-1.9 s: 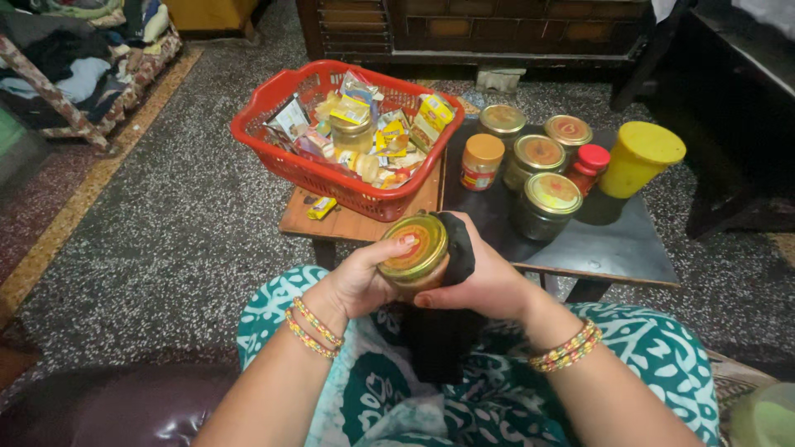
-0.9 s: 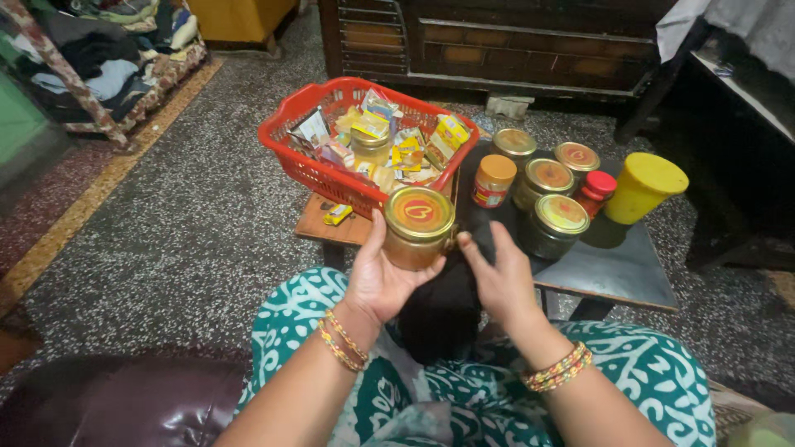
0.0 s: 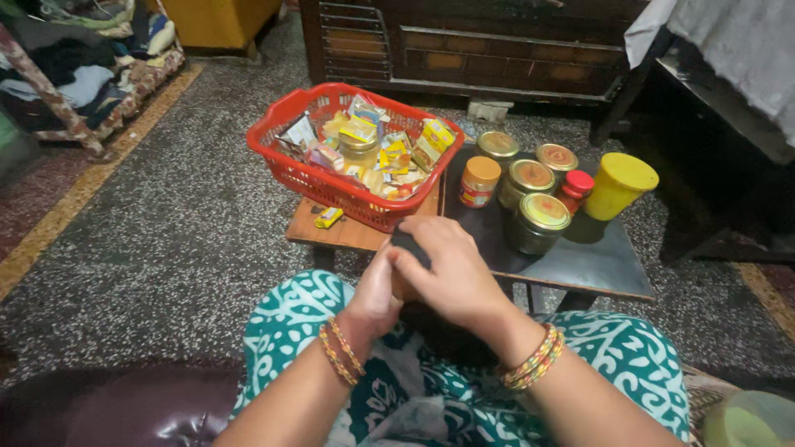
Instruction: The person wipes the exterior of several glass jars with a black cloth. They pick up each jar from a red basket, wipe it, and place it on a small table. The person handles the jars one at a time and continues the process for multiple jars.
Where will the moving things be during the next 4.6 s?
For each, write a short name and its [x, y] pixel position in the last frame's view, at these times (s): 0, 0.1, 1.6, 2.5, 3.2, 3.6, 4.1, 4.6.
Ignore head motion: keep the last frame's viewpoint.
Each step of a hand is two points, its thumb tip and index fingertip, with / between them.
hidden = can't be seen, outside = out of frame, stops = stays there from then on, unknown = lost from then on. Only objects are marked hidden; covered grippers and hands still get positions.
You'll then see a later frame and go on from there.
gold-lidded glass jar of orange-brown spice: [406, 276] [414, 279] [400, 267] [384, 259] [365, 266] [372, 253] [394, 250] [377, 265]
black cloth: [437, 323] [445, 322] [421, 327] [418, 309] [382, 280] [393, 304] [473, 257] [390, 328]
left hand: [394, 242]/[417, 233] [398, 241]/[416, 231] [372, 232]/[413, 230] [360, 229]/[394, 217] [353, 228]/[384, 222] [348, 233]/[383, 221] [352, 227]/[388, 226] [371, 244]/[389, 232]
right hand: [402, 260]/[409, 233] [418, 241]/[417, 233] [422, 250]/[421, 228] [394, 236]/[397, 218] [382, 295]/[369, 241] [412, 303]/[387, 263] [513, 182]/[506, 167] [366, 276]/[376, 232]

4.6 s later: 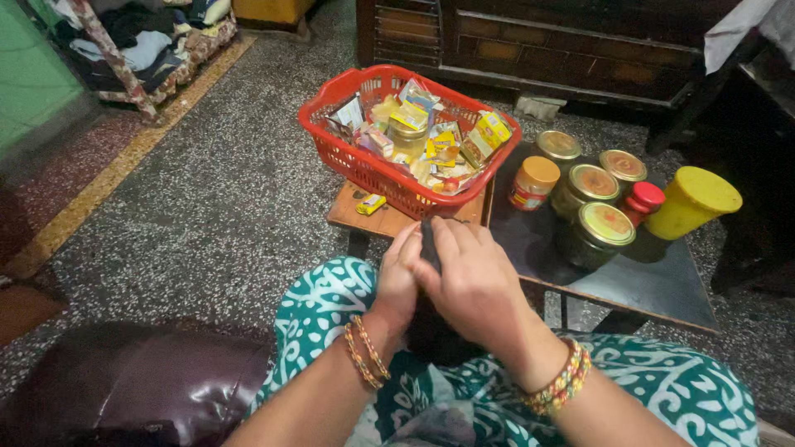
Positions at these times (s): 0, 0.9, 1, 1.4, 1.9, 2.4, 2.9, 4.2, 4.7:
gold-lidded glass jar of orange-brown spice: [422, 261] hidden hidden hidden [424, 255] [436, 254] [418, 266] [462, 254] [531, 201]
black cloth: [435, 329] [438, 338] [428, 338] [438, 330] [444, 309] [471, 279] [453, 331] [481, 310] [508, 270]
left hand: [416, 238]/[434, 227] [412, 235]/[429, 226] [406, 233]/[425, 227] [410, 227]/[438, 228] [411, 236]/[426, 227] [420, 232]/[444, 228] [410, 231]/[444, 226] [424, 226]/[462, 240] [528, 172]/[547, 175]
right hand: [414, 272]/[430, 228] [426, 266]/[430, 245] [415, 281]/[425, 238] [420, 271]/[427, 235] [440, 217]/[449, 218] [536, 198]/[521, 198] [410, 286]/[422, 238] [456, 279]/[504, 217] [506, 223]/[593, 188]

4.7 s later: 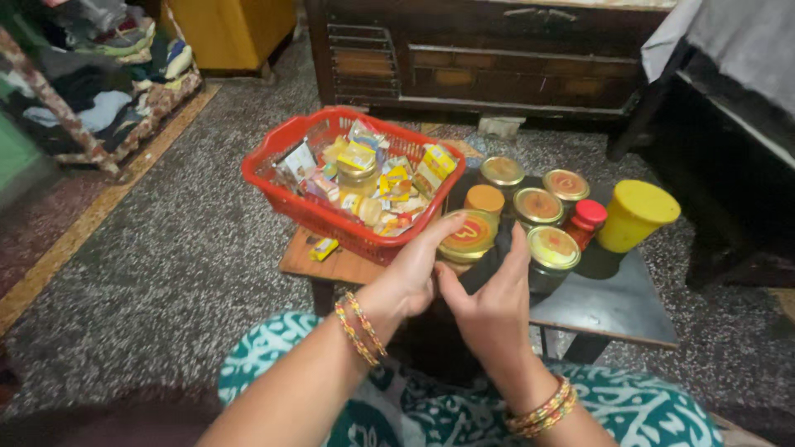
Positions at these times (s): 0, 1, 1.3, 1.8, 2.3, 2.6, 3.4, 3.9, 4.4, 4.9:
gold-lidded glass jar of orange-brown spice: [465, 242] [454, 231] [465, 243] [472, 270] [523, 295] [525, 280] [529, 285] [528, 281] [518, 277] [487, 267]
black cloth: [447, 317] [463, 300] [458, 318] [470, 331] [508, 360] [508, 353] [523, 349] [511, 356] [504, 357] [489, 362]
left hand: [459, 214]/[481, 213] [420, 211]/[454, 210] [431, 227]/[435, 225] [455, 242]/[451, 246] [524, 303]/[517, 242] [523, 271]/[511, 228] [525, 256]/[505, 245] [539, 280]/[508, 213] [520, 286]/[505, 254] [517, 298]/[479, 241]
right hand: [442, 267]/[517, 227] [494, 223]/[464, 216] [496, 230]/[471, 226] [481, 267]/[493, 231] [556, 251]/[496, 255] [569, 258]/[521, 250] [564, 271]/[555, 246] [559, 265]/[514, 254] [567, 265]/[527, 251] [531, 266]/[489, 264]

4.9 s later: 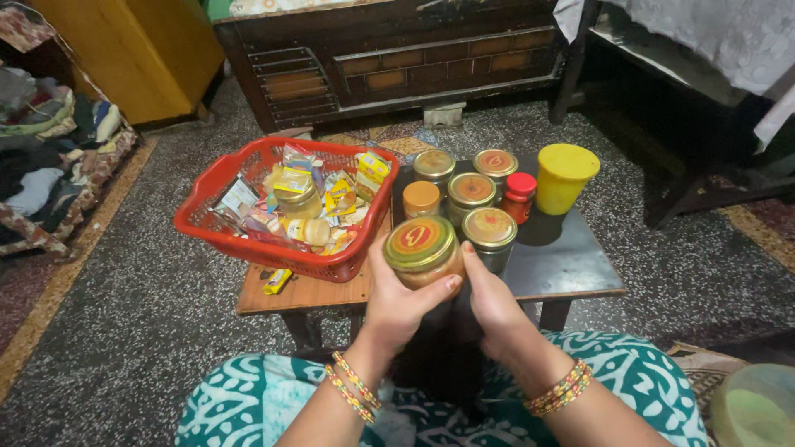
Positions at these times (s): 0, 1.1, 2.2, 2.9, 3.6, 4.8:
gold-lidded glass jar of orange-brown spice: [425, 257] [423, 292] [420, 275] [388, 269] [425, 314] [418, 296]
black cloth: [447, 348] [449, 350] [434, 363] [438, 338] [459, 356] [438, 359]
left hand: [453, 282]/[411, 233] [449, 328]/[412, 264] [445, 310]/[398, 249] [419, 294]/[353, 242] [452, 335]/[417, 286] [408, 287]/[402, 269]
right hand: [467, 246]/[431, 252] [432, 270]/[415, 252] [461, 251]/[421, 253] [462, 251]/[441, 262] [428, 285]/[410, 270] [430, 287]/[424, 253]

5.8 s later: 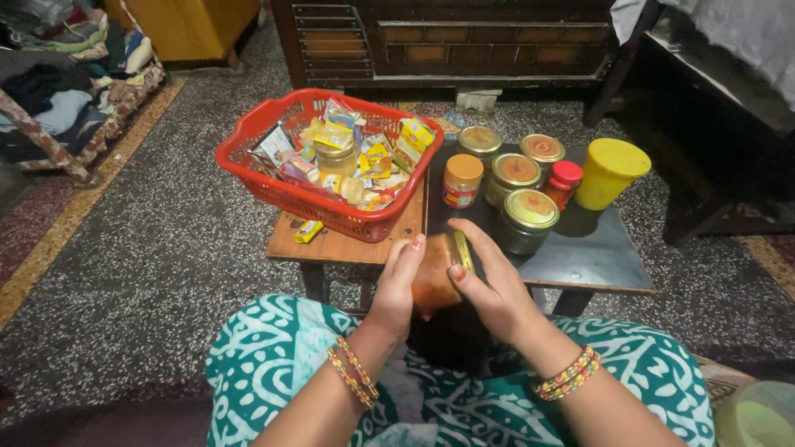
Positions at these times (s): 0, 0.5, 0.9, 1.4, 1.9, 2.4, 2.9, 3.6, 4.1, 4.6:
gold-lidded glass jar of orange-brown spice: [440, 272] [430, 268] [435, 272] [466, 287] [444, 269] [474, 270] [473, 271] [504, 220] [546, 242] [543, 253]
black cloth: [452, 333] [481, 299] [452, 326] [486, 334] [468, 326] [489, 320] [487, 328] [503, 317] [508, 325] [509, 325]
left hand: [412, 242]/[429, 247] [405, 233]/[418, 239] [438, 252]/[432, 248] [489, 303]/[468, 259] [410, 239]/[450, 252] [430, 241]/[478, 257] [468, 235]/[484, 248] [472, 192]/[507, 196] [520, 203]/[555, 229] [567, 235]/[507, 218]
right hand: [455, 270]/[458, 225] [526, 211]/[528, 196] [456, 258]/[448, 232] [472, 250]/[460, 262] [481, 240]/[456, 218] [531, 212]/[479, 214] [532, 212]/[476, 213] [536, 229]/[547, 198] [580, 213]/[541, 199] [591, 214]/[527, 204]

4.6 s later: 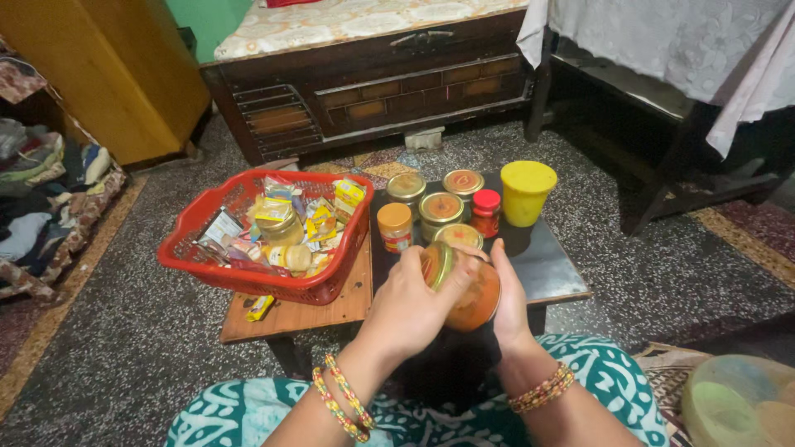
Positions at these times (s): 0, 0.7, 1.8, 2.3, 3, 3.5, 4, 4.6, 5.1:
gold-lidded glass jar of orange-brown spice: [462, 287] [471, 225] [521, 232] [525, 233] [513, 241] stops
black cloth: [452, 363] [449, 335] [512, 288] [518, 293] [513, 305] [433, 327] [385, 351] [378, 298] [380, 284]
left hand: [468, 270]/[426, 261] [490, 244]/[445, 181] [538, 255]/[514, 209] [542, 253]/[518, 205] [478, 328]/[480, 308] [416, 267]/[415, 260] [372, 271]/[376, 256] [310, 293]/[313, 284] [225, 234]/[227, 232]
right hand: [501, 239]/[446, 241] [475, 261]/[446, 255] [570, 228]/[532, 243] [578, 230]/[535, 246] [579, 227]/[527, 243] [472, 259]/[460, 259] [389, 326]/[389, 293] [379, 244]/[372, 223] [381, 242]/[376, 235]

